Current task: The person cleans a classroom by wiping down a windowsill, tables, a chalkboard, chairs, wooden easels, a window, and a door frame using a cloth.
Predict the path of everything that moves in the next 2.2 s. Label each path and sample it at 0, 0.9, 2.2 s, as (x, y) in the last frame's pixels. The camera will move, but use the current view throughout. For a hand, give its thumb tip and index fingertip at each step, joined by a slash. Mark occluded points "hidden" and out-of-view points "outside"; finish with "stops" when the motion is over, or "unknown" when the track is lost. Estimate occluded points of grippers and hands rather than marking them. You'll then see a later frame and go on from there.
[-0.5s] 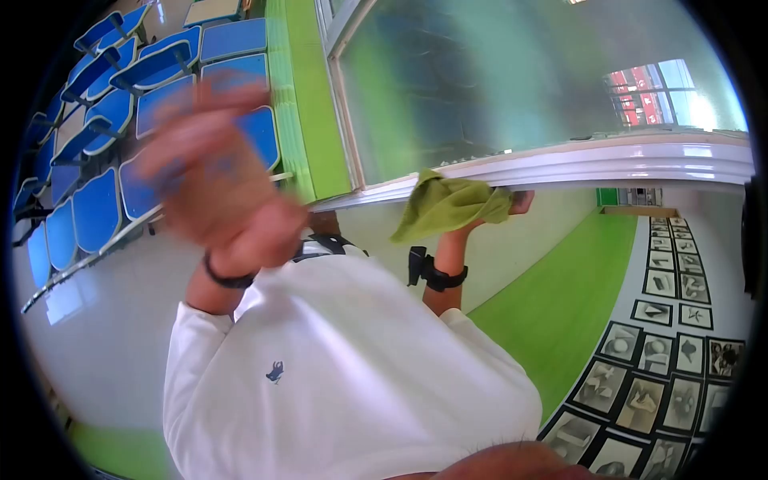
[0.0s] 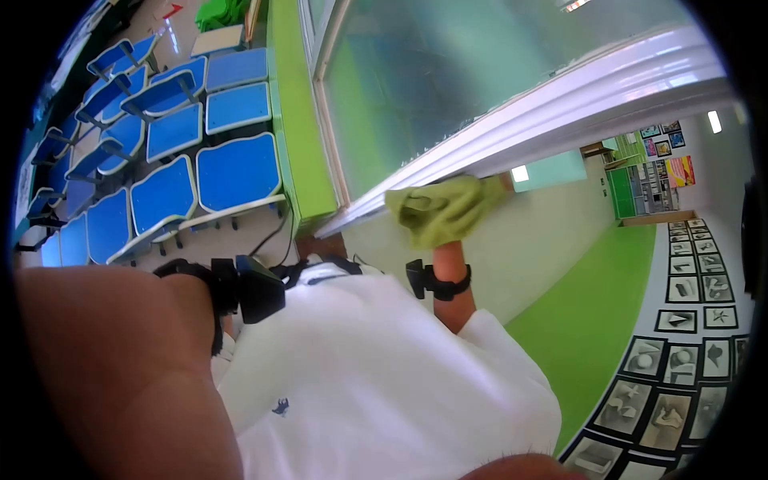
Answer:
left hand: (226, 357)/(164, 325) (122, 293)/(94, 241) outside

